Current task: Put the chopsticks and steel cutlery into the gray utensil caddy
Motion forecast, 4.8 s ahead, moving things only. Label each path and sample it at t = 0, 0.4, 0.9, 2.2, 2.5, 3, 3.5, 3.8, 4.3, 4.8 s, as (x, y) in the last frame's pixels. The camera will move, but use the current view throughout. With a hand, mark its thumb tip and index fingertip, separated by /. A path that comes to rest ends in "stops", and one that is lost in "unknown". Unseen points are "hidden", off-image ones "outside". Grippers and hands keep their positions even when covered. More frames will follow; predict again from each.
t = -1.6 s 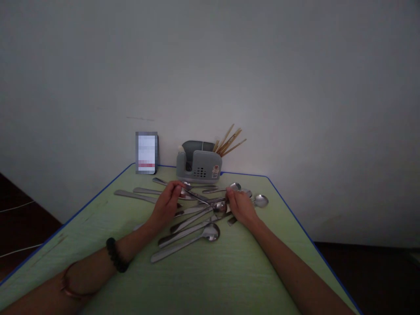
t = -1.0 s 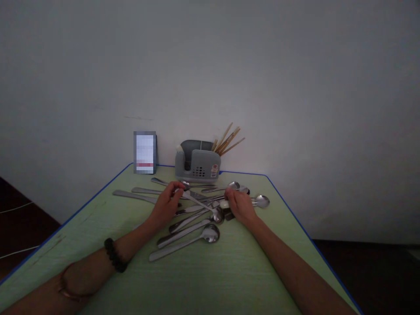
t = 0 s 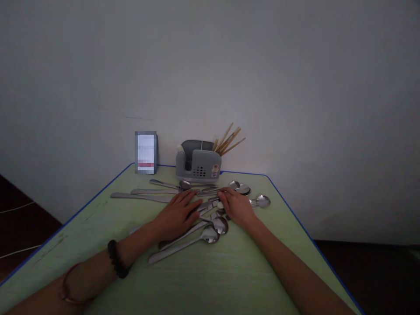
left hand: (198, 213)/(203, 201) (200, 215)/(199, 197) (199, 214)/(200, 195) (199, 216)/(202, 198) (200, 217)/(202, 199) (199, 216)/(201, 199) (201, 218)/(210, 206) (202, 220)/(210, 209) (203, 221)/(211, 210) (201, 216)/(197, 192)
right hand: (220, 194)/(218, 194) (218, 196)/(217, 201) (220, 194)/(219, 199) (218, 194)/(216, 195) (221, 192)/(219, 198) (229, 187)/(225, 192) (228, 188)/(225, 194) (230, 188)/(226, 193) (232, 187)/(227, 193) (225, 191)/(223, 191)

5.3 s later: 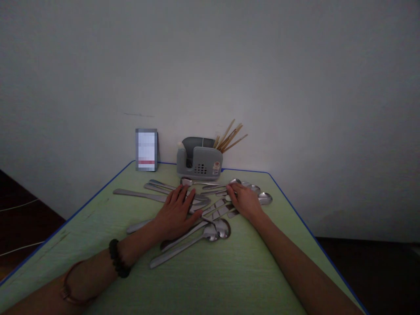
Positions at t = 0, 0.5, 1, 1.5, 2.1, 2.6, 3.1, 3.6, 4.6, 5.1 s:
white soup spoon: (228, 199) (225, 201) (222, 203) (227, 208) (229, 207) (229, 203) (213, 157) (188, 123) (185, 150) (186, 150)
steel table knife: (156, 198) (156, 198) (159, 198) (144, 206) (140, 206) stops
left hand: (201, 211)/(195, 190) (200, 209)/(200, 191) (164, 196)/(166, 191) (178, 205)/(185, 196) (192, 220)/(202, 208) (192, 225)/(201, 208) (187, 208)/(191, 202) (185, 203)/(189, 199) (184, 205)/(188, 201) (188, 214)/(192, 209)
right hand: (227, 187)/(227, 189) (226, 189)/(227, 183) (214, 207)/(217, 200) (224, 217)/(224, 207) (226, 227)/(221, 207) (221, 206)/(222, 207) (201, 159)/(204, 159) (178, 121)/(184, 121) (185, 149)/(183, 147) (226, 207)/(223, 202)

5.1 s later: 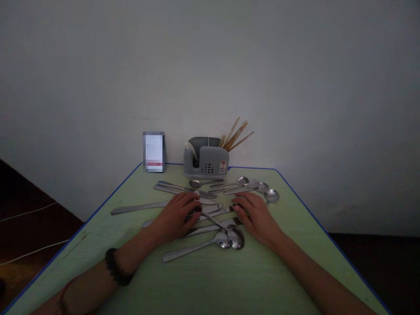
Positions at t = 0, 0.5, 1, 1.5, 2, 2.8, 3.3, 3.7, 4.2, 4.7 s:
left hand: (199, 214)/(202, 209) (198, 213)/(202, 210) (186, 196)/(188, 189) (183, 197)/(185, 187) (185, 200)/(184, 199) (188, 201)/(184, 204) stops
right hand: (235, 206)/(232, 202) (222, 215)/(218, 205) (238, 198)/(238, 188) (237, 199)/(237, 189) stops

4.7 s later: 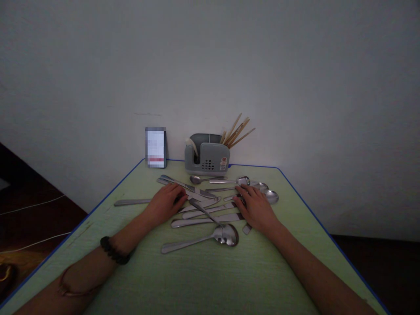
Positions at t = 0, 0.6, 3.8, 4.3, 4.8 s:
long steel spoon: (230, 181) (228, 182) (231, 193) (231, 193) (233, 196)
left hand: (187, 196)/(184, 198) (195, 177)/(193, 177) (203, 190)/(201, 190) (204, 190)/(203, 190) (206, 192)/(205, 189)
right hand: (236, 197)/(236, 187) (228, 179)/(228, 177) (238, 198)/(233, 194) (238, 199)/(233, 195) (238, 200)/(234, 197)

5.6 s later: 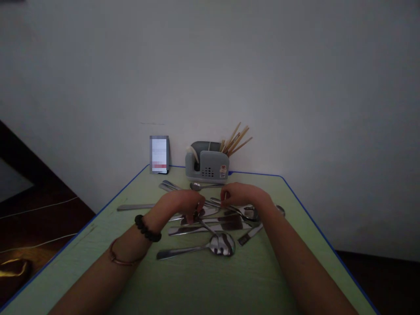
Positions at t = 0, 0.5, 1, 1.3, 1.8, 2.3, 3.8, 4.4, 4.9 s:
long steel spoon: (210, 230) (213, 221) (209, 177) (205, 157) (205, 149) (205, 163) (213, 147) (200, 143) (199, 151)
left hand: (187, 222)/(197, 215) (190, 218)/(193, 214) (196, 163)/(192, 162) (188, 144)/(190, 149) (188, 124)/(191, 134) (197, 143)/(193, 144) (199, 151)/(200, 154) (193, 162)/(193, 150) (190, 164)/(190, 150)
right hand: (224, 207)/(223, 202) (220, 205)/(220, 201) (209, 184)/(210, 192) (205, 160)/(210, 169) (205, 146)/(208, 161) (205, 163)/(208, 170) (223, 143)/(225, 142) (203, 136)/(203, 136) (196, 145)/(197, 140)

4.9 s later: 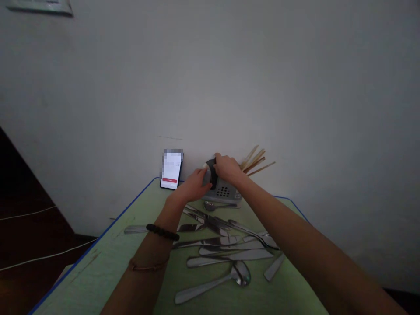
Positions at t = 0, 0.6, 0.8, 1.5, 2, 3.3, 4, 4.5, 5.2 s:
long steel spoon: (215, 283) (215, 283) (215, 283) (215, 283) (220, 259) (243, 201) (255, 193) (253, 196) (249, 191)
long steel spoon: (248, 233) (248, 233) (248, 233) (248, 233) (252, 235) (266, 239) stops
left hand: (210, 184)/(209, 169) (214, 179)/(212, 163) (215, 184)/(215, 170) (229, 258)/(223, 247) (231, 266)/(231, 266) (236, 196)/(228, 219) (247, 221)/(237, 219) (239, 217)/(226, 223) (231, 204)/(228, 209)
right hand: (216, 165)/(216, 159) (242, 185)/(237, 176) (241, 210)/(234, 206) (249, 243)/(244, 233) (249, 236)/(245, 230) (267, 198)/(256, 195) (272, 178)/(266, 182) (268, 184)/(263, 185) (265, 177)/(262, 189)

